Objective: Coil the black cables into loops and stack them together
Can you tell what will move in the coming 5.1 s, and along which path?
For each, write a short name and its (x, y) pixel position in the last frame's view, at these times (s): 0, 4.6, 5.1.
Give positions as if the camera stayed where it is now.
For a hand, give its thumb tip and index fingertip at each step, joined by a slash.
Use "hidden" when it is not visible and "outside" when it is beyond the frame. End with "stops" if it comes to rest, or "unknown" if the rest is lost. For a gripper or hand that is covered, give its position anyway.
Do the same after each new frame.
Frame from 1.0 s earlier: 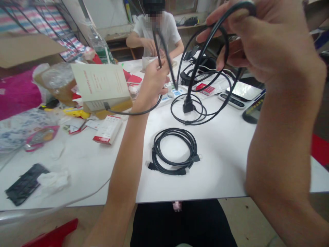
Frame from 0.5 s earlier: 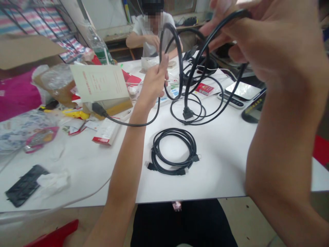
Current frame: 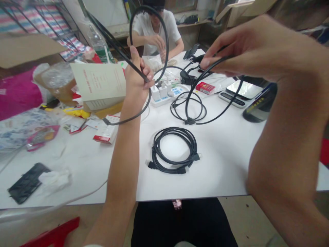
thick black HDMI cable: (159, 58) hidden (190, 61)

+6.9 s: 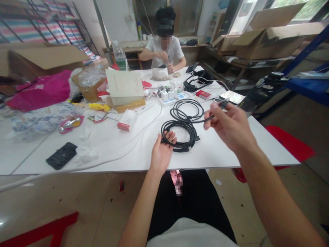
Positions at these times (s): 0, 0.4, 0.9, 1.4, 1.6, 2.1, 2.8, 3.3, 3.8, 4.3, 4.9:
thick black HDMI cable: (180, 132) (186, 113) (177, 132) (178, 134) (180, 132) (179, 134) stops
thin black cable: (187, 110) (187, 110) (187, 110) (187, 110) (187, 110) (187, 110) (189, 110) (194, 107) (199, 109) (200, 111) (200, 112)
left hand: (160, 134)/(166, 133) (161, 134)/(166, 132) (163, 134)/(166, 132) (167, 132)/(168, 131) (169, 127)/(164, 122) (176, 125)/(178, 119) (177, 124)/(179, 119) (167, 111)/(167, 112) stops
right hand: (209, 104)/(211, 110) (268, 19)/(268, 35) (185, 135)/(193, 123) (176, 153)/(179, 145) (175, 154)/(183, 146) (188, 116)/(191, 111) (187, 121)/(193, 119) (192, 116)/(195, 116) (193, 116)/(195, 117) (189, 119)/(194, 118) (189, 117)/(194, 117)

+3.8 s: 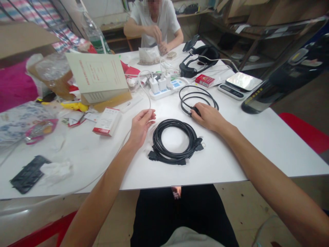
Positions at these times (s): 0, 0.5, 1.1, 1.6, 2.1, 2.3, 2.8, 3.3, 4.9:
thin black cable: (198, 101) (199, 104) (199, 105) (194, 104) (190, 104) (189, 104) (188, 107) (175, 99) hidden
left hand: (154, 111)/(154, 112) (154, 111)/(154, 112) (153, 111)/(154, 112) (153, 111)/(155, 113) (155, 111)/(156, 113) (156, 111)/(157, 113) (155, 112)/(155, 114) (147, 106)/(158, 111) (141, 115)/(143, 109)
right hand: (191, 112)/(193, 113) (186, 116)/(192, 114) (186, 114)/(192, 112) (185, 111)/(187, 107) (176, 114)/(182, 111) (174, 115)/(179, 110) (175, 116)/(180, 112) (159, 94)/(169, 94) unknown

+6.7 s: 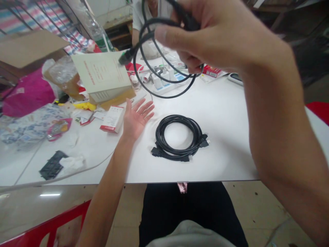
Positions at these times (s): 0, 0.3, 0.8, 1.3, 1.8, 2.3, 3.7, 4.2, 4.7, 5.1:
thin black cable: (164, 58) (165, 100) (156, 106) (157, 110) (151, 110) (160, 105) (178, 133) stops
left hand: (127, 97)/(145, 100) (135, 103)/(146, 97) (153, 111)/(143, 95) (147, 105)/(147, 106) (143, 108)/(146, 106) (148, 105)/(150, 112) outside unknown
right hand: (154, 38)/(179, 57) (150, 94)/(167, 95) (145, 108)/(163, 115) (147, 105)/(160, 107) (140, 116)/(151, 110) (156, 111)/(170, 103) (170, 165)/(182, 153) (169, 163)/(183, 153) (170, 162)/(182, 153) (170, 168)/(184, 153)

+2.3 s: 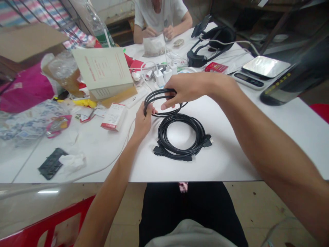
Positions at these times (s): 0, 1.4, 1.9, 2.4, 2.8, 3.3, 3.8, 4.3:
thick black HDMI cable: (181, 135) (181, 135) (182, 136) (182, 134) (182, 137) (214, 104) (219, 102) (220, 101)
thick black HDMI cable: (181, 140) (180, 141) (180, 140) (180, 140) (181, 142) (212, 110) (217, 107) (218, 106)
thin black cable: (163, 103) (181, 132) (182, 133) (182, 131) (183, 133) (217, 102) (222, 99) (223, 98)
left hand: (151, 103)/(153, 111) outside unknown
right hand: (160, 109)/(173, 101) (172, 164)/(185, 152) (172, 162)/(186, 152) (173, 162)/(186, 152) (173, 167)/(187, 152) (207, 128)/(218, 115) (220, 118)/(231, 102) (214, 120)/(220, 110)

